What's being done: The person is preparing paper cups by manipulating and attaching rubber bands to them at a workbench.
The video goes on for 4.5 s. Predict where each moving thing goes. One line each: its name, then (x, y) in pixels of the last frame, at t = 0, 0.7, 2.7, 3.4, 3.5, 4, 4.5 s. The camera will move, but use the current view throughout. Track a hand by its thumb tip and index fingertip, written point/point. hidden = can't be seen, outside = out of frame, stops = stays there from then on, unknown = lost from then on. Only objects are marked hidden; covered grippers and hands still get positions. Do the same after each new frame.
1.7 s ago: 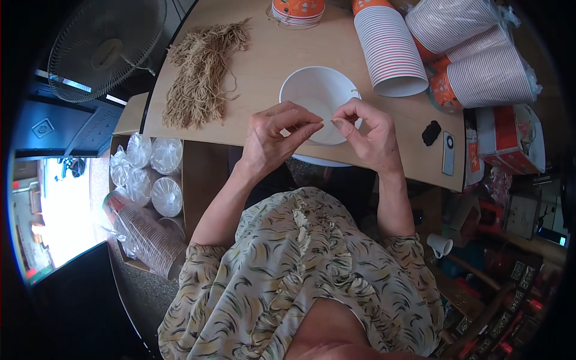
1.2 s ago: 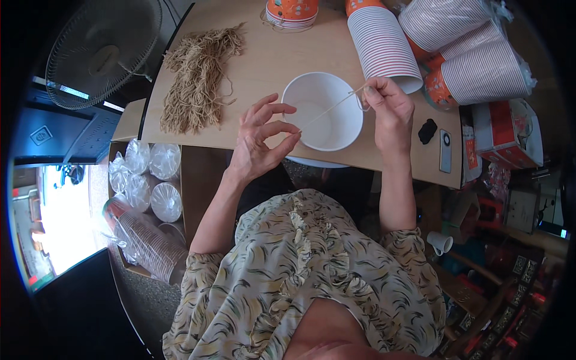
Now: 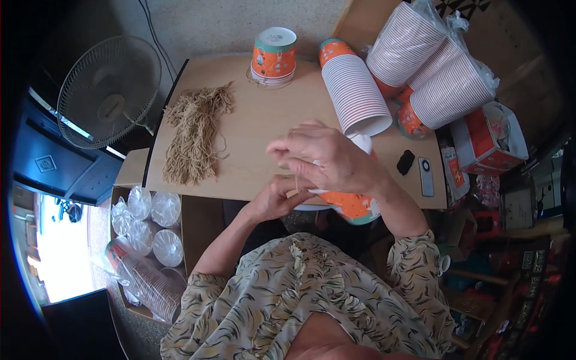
orange Halloween paper cup: (351, 196) (324, 121) (272, 54) stops
tan twine string: (296, 181) (277, 145) hidden hidden hidden hidden hidden
orange Halloween paper cup: hidden hidden hidden hidden hidden (379, 143) (313, 147)
left hand: (310, 196)/(320, 187) (286, 145)/(283, 127) (259, 125)/(262, 124) (358, 118)/(358, 112) (357, 118)/(356, 112) (352, 124)/(350, 118) (226, 148)/(225, 142)
right hand: (291, 163)/(282, 147) (345, 161)/(371, 99) (264, 76)/(279, 49) (369, 113)/(362, 114) (367, 114)/(360, 114) (384, 152)/(381, 148) (304, 174)/(303, 169)

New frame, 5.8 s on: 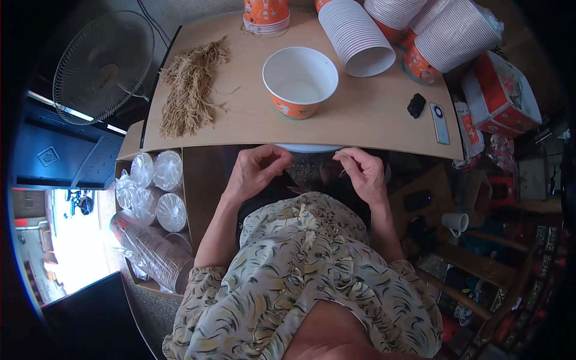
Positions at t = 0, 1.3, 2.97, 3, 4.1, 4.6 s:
orange Halloween paper cup: (300, 82) (300, 82) (300, 82) (300, 82) (338, 88) (340, 87)
tan twine string: (340, 170) (321, 159) (328, 123) (329, 125) (319, 124) (316, 119)
left hand: (289, 162)/(289, 166) (314, 161)/(317, 156) (310, 102)/(313, 86) (312, 103)/(313, 87) (305, 117)/(306, 113) (312, 120)/(309, 115)
right hand: (339, 160)/(336, 160) (328, 152)/(321, 152) (330, 135)/(333, 128) (330, 135)/(334, 129) (319, 129)/(324, 130) (318, 125)/(321, 127)

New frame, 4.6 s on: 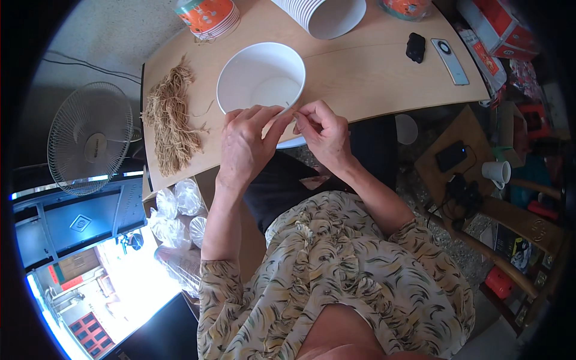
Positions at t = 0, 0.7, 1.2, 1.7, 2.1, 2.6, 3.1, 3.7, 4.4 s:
orange Halloween paper cup: (262, 83) (245, 85) (224, 88) (231, 85) (233, 86) (210, 101) (209, 101) (185, 115) (199, 110)
tan twine string: (292, 110) (302, 101) (306, 84) (309, 84) (313, 87) (290, 92) (289, 97) (272, 99) (284, 88)
left hand: (282, 116)/(279, 111) (293, 95)/(296, 94) (307, 93)/(303, 63) (299, 93)/(301, 84) (302, 97)/(305, 87) (275, 100)/(277, 94) (272, 101)/(274, 93) (242, 99)/(241, 80) (269, 88)/(279, 101)
right hand: (297, 116)/(302, 117) (304, 102)/(304, 99) (309, 80)/(306, 82) (314, 80)/(311, 82) (322, 79)/(317, 81) (307, 85)/(296, 91) (302, 97)/(299, 97) (301, 93)/(301, 91) (295, 80)/(295, 81)

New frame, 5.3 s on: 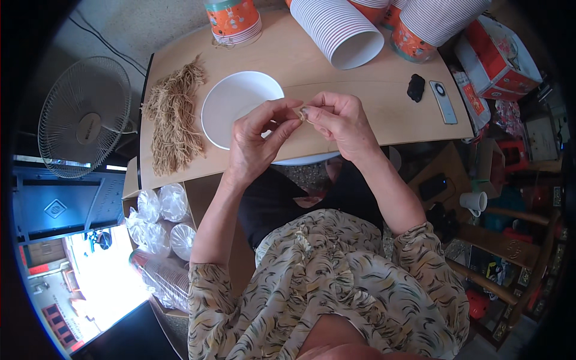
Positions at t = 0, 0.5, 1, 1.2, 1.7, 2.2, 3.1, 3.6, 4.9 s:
tan twine string: (302, 113) (299, 120) (297, 114) (294, 120) (295, 117) (298, 120) (305, 126) (297, 122) (297, 131)
left hand: (297, 124)/(297, 109) (294, 127)/(290, 119) (284, 120)/(287, 121) (282, 121)/(286, 123) (286, 124)/(290, 129) (290, 122)/(293, 123) (296, 135)/(297, 128) (291, 128)/(294, 129) (291, 129)/(292, 125)
right hand: (306, 110)/(304, 113) (303, 115)/(303, 118) (314, 109)/(312, 106) (312, 125)/(309, 121) (301, 128)/(298, 120) (303, 132)/(304, 127) (310, 124)/(305, 130) (308, 121)/(304, 115) (301, 130)/(300, 129)

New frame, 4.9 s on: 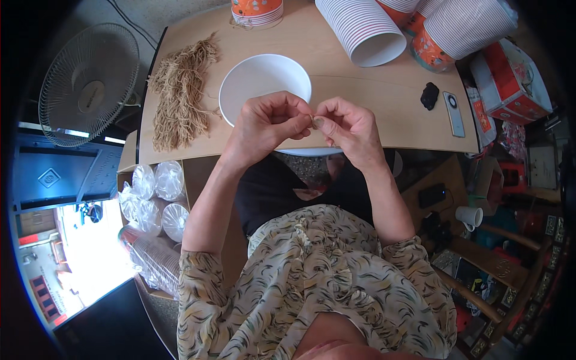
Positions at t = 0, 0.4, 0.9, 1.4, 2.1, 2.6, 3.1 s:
tan twine string: (313, 121) (315, 116) (316, 114) (315, 117) (325, 124) (334, 139) (355, 130)
left hand: (308, 117)/(309, 114) (307, 114)/(308, 111) (305, 113)/(310, 107) (302, 121)/(311, 99) (303, 122)/(314, 100) (314, 143)/(317, 136) (289, 135)/(286, 129)
right hand: (317, 120)/(316, 119) (328, 111)/(321, 115) (321, 112)/(317, 114) (323, 109)/(317, 108) (337, 125)/(336, 124) (347, 137)/(348, 142) (426, 134)/(416, 135)

